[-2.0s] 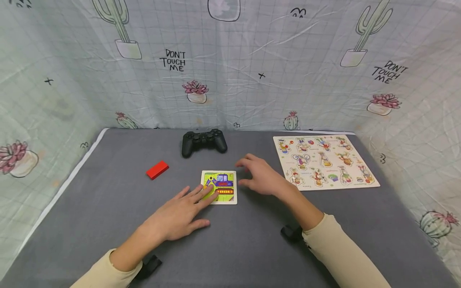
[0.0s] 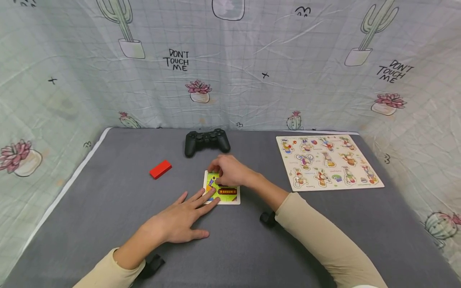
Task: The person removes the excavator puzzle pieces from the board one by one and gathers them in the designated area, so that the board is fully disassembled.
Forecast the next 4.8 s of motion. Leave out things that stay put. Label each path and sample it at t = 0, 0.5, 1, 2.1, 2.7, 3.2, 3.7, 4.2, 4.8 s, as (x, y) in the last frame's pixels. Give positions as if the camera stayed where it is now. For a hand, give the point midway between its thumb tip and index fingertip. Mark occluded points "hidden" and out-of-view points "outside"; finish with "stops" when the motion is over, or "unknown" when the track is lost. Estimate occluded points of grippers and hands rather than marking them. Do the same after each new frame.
green puzzle piece with excavator arm: (212, 177) (212, 176) (212, 176) (222, 171) (235, 169) (244, 171) (245, 173) stops
right hand: (210, 178) (210, 178) (210, 178) (220, 172) (233, 170) (243, 171) (244, 174) stops

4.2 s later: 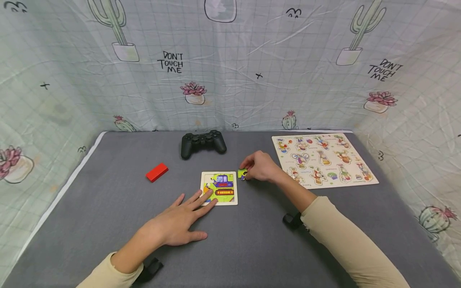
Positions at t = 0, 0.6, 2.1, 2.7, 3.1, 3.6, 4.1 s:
right hand: (242, 174) (242, 175) (236, 169) (220, 176) (217, 179) stops

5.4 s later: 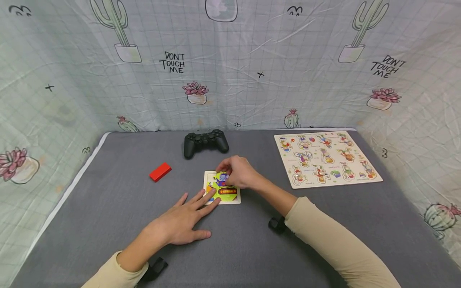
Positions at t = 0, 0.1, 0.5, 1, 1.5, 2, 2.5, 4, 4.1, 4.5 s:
puzzle piece with blue excavator cab: (222, 177) (222, 177) (222, 177) (222, 177) (222, 177) (223, 175) (232, 173) (257, 172) stops
right hand: (220, 179) (219, 179) (219, 179) (219, 179) (219, 179) (221, 177) (230, 174) (259, 174) stops

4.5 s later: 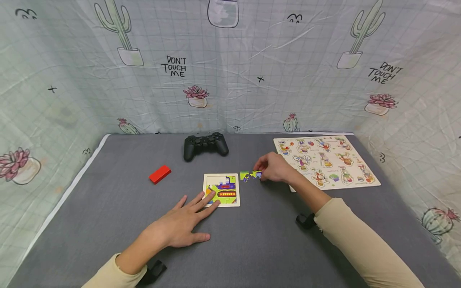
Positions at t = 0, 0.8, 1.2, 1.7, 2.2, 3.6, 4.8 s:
right hand: (258, 177) (257, 177) (256, 174) (238, 176) (228, 181) stops

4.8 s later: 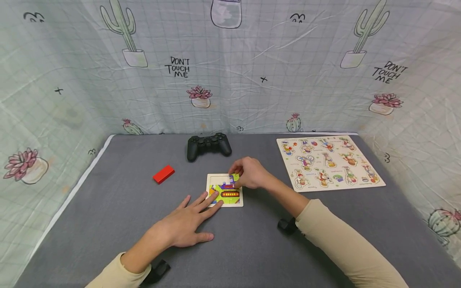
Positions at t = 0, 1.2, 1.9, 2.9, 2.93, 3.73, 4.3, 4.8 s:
green corner puzzle piece with cab edge: (234, 178) (256, 173) (271, 172) stops
right hand: (230, 182) (253, 177) (267, 176) (271, 177) (271, 178) (271, 178) (270, 176) (267, 173)

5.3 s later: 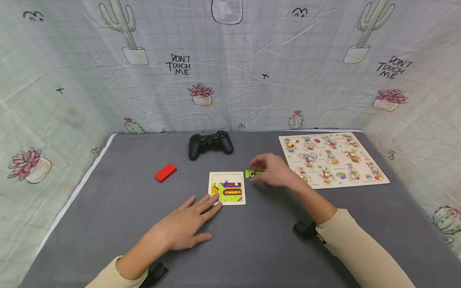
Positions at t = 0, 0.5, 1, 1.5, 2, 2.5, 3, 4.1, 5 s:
green and orange puzzle piece: (217, 188) (217, 188) (217, 188) (217, 188) (216, 187) (216, 187) (216, 186) (224, 184) (243, 182)
right hand: (250, 174) (226, 183) (217, 187) (218, 188) (218, 187) (217, 187) (215, 189) (223, 187) (241, 184)

